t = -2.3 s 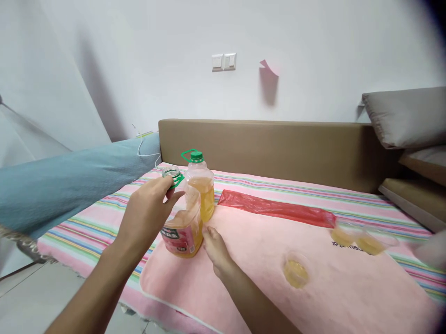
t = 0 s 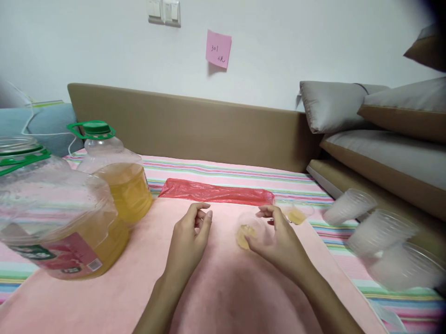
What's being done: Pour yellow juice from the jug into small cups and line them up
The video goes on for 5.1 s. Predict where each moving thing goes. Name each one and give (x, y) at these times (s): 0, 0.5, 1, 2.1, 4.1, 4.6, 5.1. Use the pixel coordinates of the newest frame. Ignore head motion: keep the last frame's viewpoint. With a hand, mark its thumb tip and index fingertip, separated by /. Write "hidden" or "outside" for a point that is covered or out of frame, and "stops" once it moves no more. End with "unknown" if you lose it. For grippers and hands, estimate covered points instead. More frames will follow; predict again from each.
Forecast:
clear plastic cup of yellow juice: (249, 233) (259, 207) (261, 208) stops
stack of clear plastic cups: (407, 267) (407, 267) (407, 267) (407, 267) (407, 267) (419, 269) (417, 268)
left hand: (212, 213)/(211, 210) (207, 211)/(206, 207) (209, 213)/(209, 209) (209, 215)/(211, 211) (197, 212)/(199, 215) (195, 212)/(198, 214) (226, 228)/(226, 233)
right hand: (249, 232)/(260, 211) (256, 204)/(268, 187) (259, 207)/(269, 191) (261, 208)/(268, 191) unknown

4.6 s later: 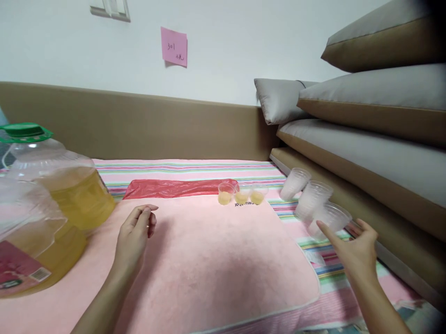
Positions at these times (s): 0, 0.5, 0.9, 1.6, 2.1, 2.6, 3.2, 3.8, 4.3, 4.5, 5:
stack of clear plastic cups: (330, 222) (330, 222) (334, 223) (222, 222) (208, 228) (206, 229) (205, 229) (205, 229) (204, 227) (211, 221) (258, 207)
empty clear plastic cup: hidden hidden hidden hidden hidden hidden hidden hidden (192, 224) (179, 216) (187, 224)
left hand: (151, 208)/(156, 210) (181, 218)/(185, 223) (200, 229)/(192, 246) (200, 239)/(189, 221) (203, 245)/(180, 217) (201, 243)/(180, 217) (200, 243)/(182, 218) (198, 242)/(181, 217) (192, 236)/(174, 216) (181, 230)/(161, 216) (187, 236)/(171, 215)
right hand: (318, 222)/(356, 219) (313, 221)/(352, 216) (315, 220)/(354, 219) (216, 232)/(235, 208) (206, 239)/(218, 216) (208, 239)/(214, 218) (208, 240)/(212, 218) (208, 239)/(211, 218) (209, 236)/(214, 218) (212, 232)/(221, 211) (250, 219)/(271, 202)

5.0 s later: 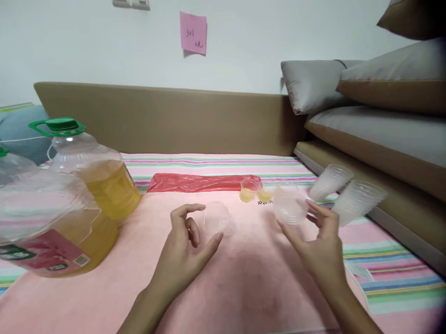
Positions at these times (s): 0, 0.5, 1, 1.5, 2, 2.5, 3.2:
stack of clear plastic cups: (291, 206) (337, 217) (380, 228) (381, 230) (379, 229) (381, 235) (381, 235)
empty clear plastic cup: (216, 221) (219, 234) (220, 238) stops
left hand: (215, 233)/(198, 211) (219, 244)/(206, 216) (218, 245)/(206, 213) (219, 245)/(207, 212) (221, 246)/(207, 212) (204, 218)/(202, 222) (194, 231)/(194, 232)

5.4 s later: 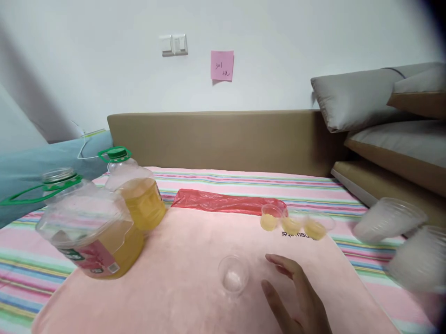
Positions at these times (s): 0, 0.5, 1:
right hand: (269, 277)/(273, 258) (273, 275)/(273, 257) (278, 263)/(280, 250)

